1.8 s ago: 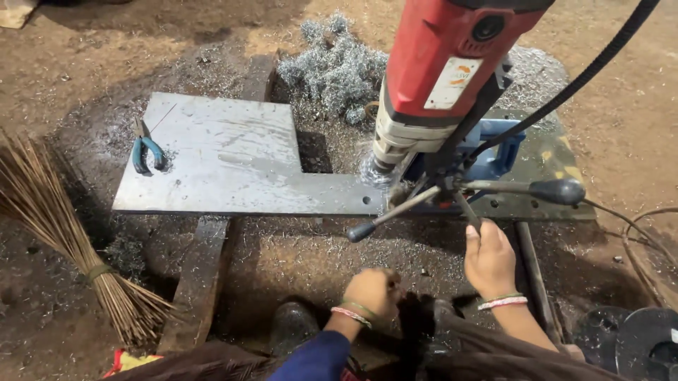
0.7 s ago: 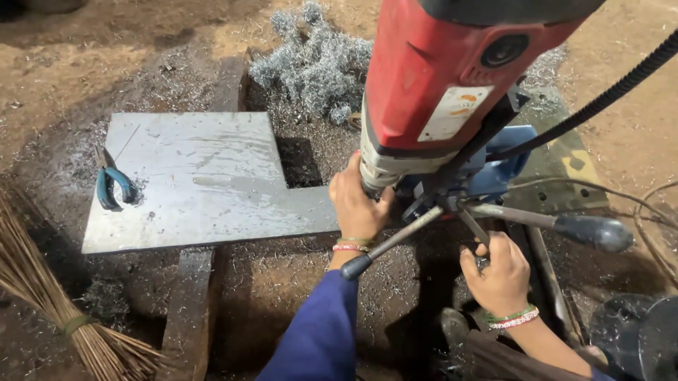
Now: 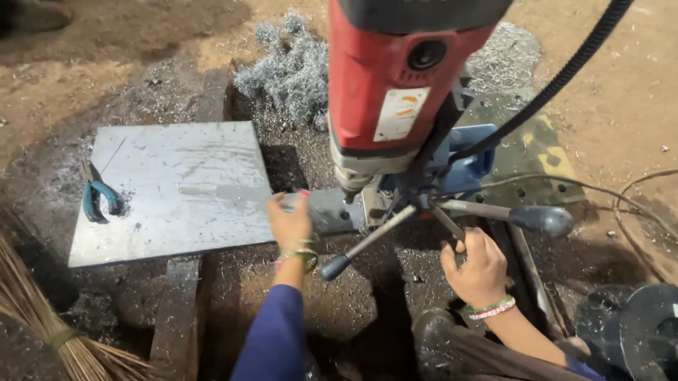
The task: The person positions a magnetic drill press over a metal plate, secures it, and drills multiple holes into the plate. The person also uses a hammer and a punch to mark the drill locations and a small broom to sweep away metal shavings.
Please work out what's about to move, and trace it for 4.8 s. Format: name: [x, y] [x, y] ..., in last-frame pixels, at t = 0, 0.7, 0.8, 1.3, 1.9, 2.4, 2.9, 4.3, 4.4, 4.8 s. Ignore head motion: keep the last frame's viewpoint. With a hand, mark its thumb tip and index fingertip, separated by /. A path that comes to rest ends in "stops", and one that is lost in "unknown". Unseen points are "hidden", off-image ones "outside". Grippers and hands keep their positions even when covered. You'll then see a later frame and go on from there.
blue-handled pliers: [95, 190] [95, 190] [95, 190] [95, 190] [95, 190] [93, 180] [240, 249] [270, 244] [316, 243] [305, 230]
three-spoke drill press feed handle: [426, 199] [437, 195] [441, 196] [441, 177] [465, 189] [453, 199] [443, 193] [440, 189] stops
left hand: [305, 187]/[281, 184] [191, 196]/[169, 191] [181, 217]/[167, 219] [304, 261]/[296, 260] [131, 198]/[124, 197] [120, 200]/[109, 207] [277, 244]/[282, 244] [306, 232]/[309, 234] [323, 232]/[325, 235] [321, 228]/[320, 208]
right hand: [446, 244]/[461, 234] [460, 245]/[476, 242] [465, 247]/[481, 246] [469, 236]/[476, 228] [471, 237]/[483, 243] [465, 237]/[474, 238] [462, 237]/[464, 232] stops

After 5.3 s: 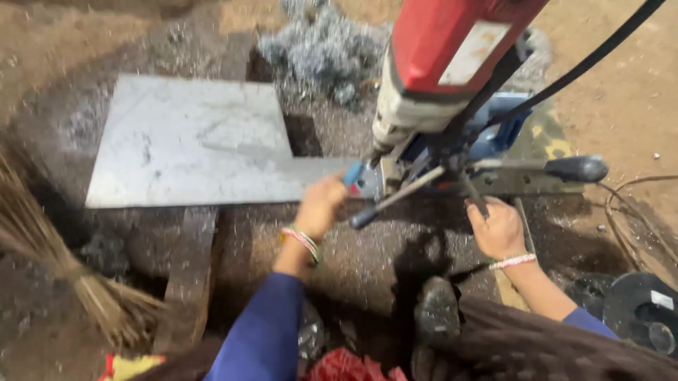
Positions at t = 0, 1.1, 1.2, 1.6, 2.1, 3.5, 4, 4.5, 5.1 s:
blue-handled pliers: [353, 174] [350, 169] [352, 166] [300, 149] [328, 212] [306, 185] [310, 202] [240, 184] [197, 206]
three-spoke drill press feed handle: [453, 164] [452, 163] [454, 162] [454, 163] [436, 164] [432, 161] [431, 161] [434, 162] [454, 172]
left hand: [335, 177]/[335, 178] [341, 175]/[339, 163] [339, 175]/[338, 160] [306, 173]/[299, 160] [325, 222]/[316, 208] [313, 206]/[293, 188] [292, 219]/[294, 197] [233, 209]/[220, 194] [267, 196]/[224, 172]
right hand: [470, 206]/[470, 207] [470, 204]/[469, 203] [471, 204]/[469, 202] [470, 205]/[470, 203] [461, 204]/[461, 205] [462, 204]/[461, 204] [461, 204]/[460, 204] [466, 206]/[465, 207] [525, 204]/[526, 197]

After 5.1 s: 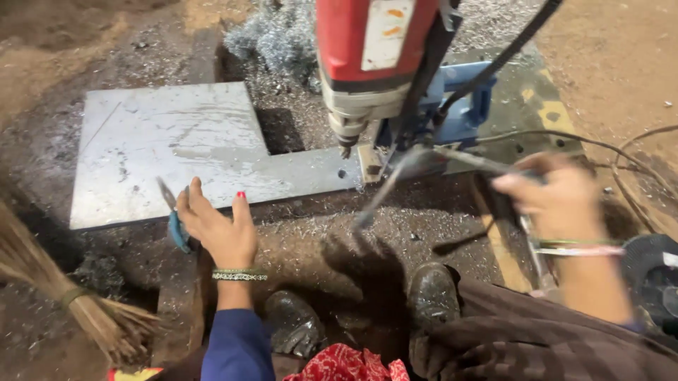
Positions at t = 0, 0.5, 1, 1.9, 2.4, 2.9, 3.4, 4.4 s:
three-spoke drill press feed handle: [426, 149] [417, 140] [405, 150] [413, 148] [409, 148] [410, 143] [414, 144] [399, 159]
left hand: [240, 199]/[192, 181] [254, 197]/[211, 174] [269, 190]/[231, 164] [292, 188]/[259, 157] [400, 250]/[356, 209] [379, 256]/[353, 209] [392, 256]/[355, 210] [405, 250]/[365, 205]
right hand: [500, 174]/[503, 166] [370, 222]/[374, 214] [469, 149]/[465, 139] [541, 149]/[521, 151] [346, 180]/[313, 171] [419, 198]/[425, 168] [415, 196]/[420, 165] [323, 169]/[329, 174]

